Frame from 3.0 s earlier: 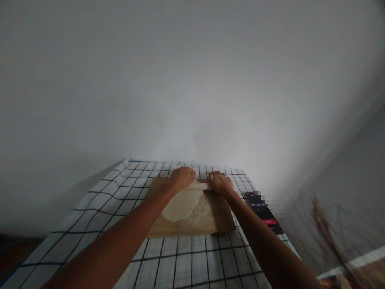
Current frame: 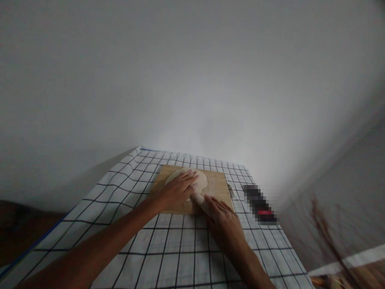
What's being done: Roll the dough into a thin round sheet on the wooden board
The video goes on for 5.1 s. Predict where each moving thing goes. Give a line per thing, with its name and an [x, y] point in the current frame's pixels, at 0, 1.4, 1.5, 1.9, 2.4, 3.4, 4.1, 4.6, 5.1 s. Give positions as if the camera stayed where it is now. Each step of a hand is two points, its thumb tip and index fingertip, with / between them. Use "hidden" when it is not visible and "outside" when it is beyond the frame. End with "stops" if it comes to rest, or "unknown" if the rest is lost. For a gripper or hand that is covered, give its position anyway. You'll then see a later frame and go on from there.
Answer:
wooden rolling pin: [200, 201] [214, 160] [219, 158] [222, 158] [222, 163] [200, 190] [192, 189] [192, 191] [191, 192]
left hand: [193, 184]/[199, 176] [193, 182]/[197, 175] [193, 182]/[197, 176] [192, 182]/[197, 176] [191, 183]/[196, 177] [187, 178]/[191, 176] [186, 173]/[182, 181] [190, 180]/[185, 188] [191, 182]/[187, 188]
right hand: [210, 214]/[204, 198] [205, 155]/[213, 165] [204, 155]/[213, 165] [206, 156]/[214, 166] [210, 158]/[215, 168] [209, 179]/[207, 183] [202, 185]/[199, 185] [199, 194]/[196, 188] [196, 196]/[198, 195]

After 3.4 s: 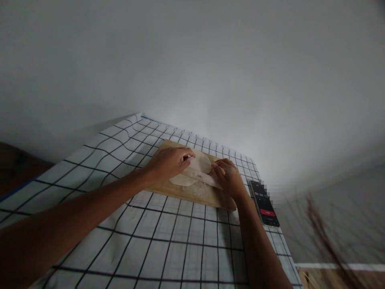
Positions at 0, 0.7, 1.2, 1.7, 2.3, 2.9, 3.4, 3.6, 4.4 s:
wooden rolling pin: [202, 176] [194, 173] [194, 175] [192, 176] [193, 176] [191, 175] [204, 180] [202, 168] [196, 168]
left hand: [191, 160]/[195, 159] [191, 153]/[183, 162] [194, 163]/[187, 170] [194, 165]/[188, 171] [194, 165]/[189, 171] [193, 166]/[187, 171] [197, 172]/[190, 172] [193, 164]/[186, 164] [189, 158]/[185, 163]
right hand: [215, 166]/[212, 170] [207, 171]/[203, 171] [201, 180]/[199, 173] [198, 182]/[200, 182] [199, 182]/[201, 176] [198, 204]/[200, 200] [219, 191]/[223, 188] [218, 177]/[219, 171] [218, 167]/[210, 158]

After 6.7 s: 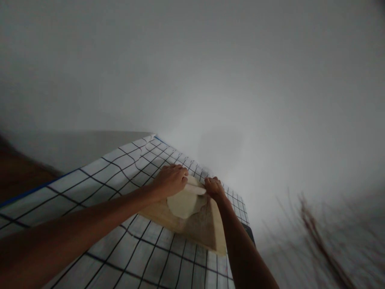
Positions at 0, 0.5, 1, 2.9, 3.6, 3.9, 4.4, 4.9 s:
wooden rolling pin: [192, 189] [193, 193] [193, 191] [190, 185] [187, 201] [190, 191] [190, 188] [188, 199]
right hand: [207, 184]/[205, 184] [209, 197]/[205, 190] [207, 188]/[205, 183] [204, 176]/[202, 177] [197, 226]/[204, 205] [207, 194]/[205, 188] [206, 185]/[202, 182] [198, 217]/[202, 201]

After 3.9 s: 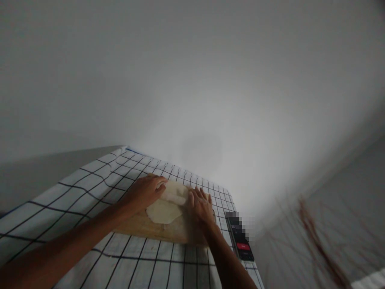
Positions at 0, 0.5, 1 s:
wooden rolling pin: [173, 197] [173, 194] [170, 206]
right hand: [191, 196]/[189, 190] [190, 187]/[186, 185] [184, 220]/[186, 204]

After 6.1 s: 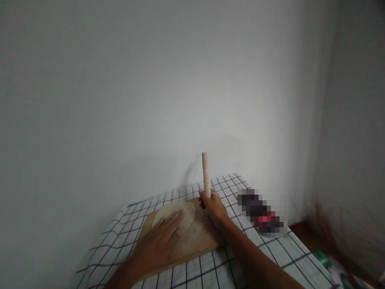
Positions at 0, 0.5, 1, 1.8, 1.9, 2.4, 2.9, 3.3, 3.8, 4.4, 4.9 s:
round dough sheet: [174, 218] [172, 221] [166, 223] [178, 223] [177, 225] [172, 223] [173, 223] [175, 224] stops
left hand: [176, 234]/[184, 219] [171, 207]/[171, 204] [164, 203]/[167, 204] [177, 218]/[180, 205] [178, 228]/[185, 214] [181, 243]/[189, 222] [184, 244]/[188, 222] [177, 238]/[185, 223] [183, 202]/[182, 192] [188, 204]/[188, 192] [189, 204]/[188, 194]

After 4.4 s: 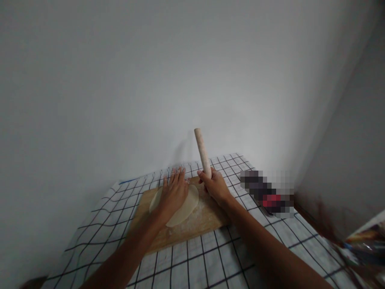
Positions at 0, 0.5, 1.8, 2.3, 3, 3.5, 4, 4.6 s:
wooden rolling pin: [205, 158] [205, 158] [207, 156] [215, 156] stops
left hand: [186, 183]/[185, 171] [187, 183]/[185, 172] [196, 182]/[201, 171] [199, 183]/[203, 174] [181, 177]/[182, 168] [194, 174]/[199, 167] [194, 175]/[196, 169] [203, 179]/[206, 175]
right hand: [199, 171]/[201, 176] [199, 171]/[201, 176] [201, 169]/[202, 175] [207, 166]/[209, 173] stops

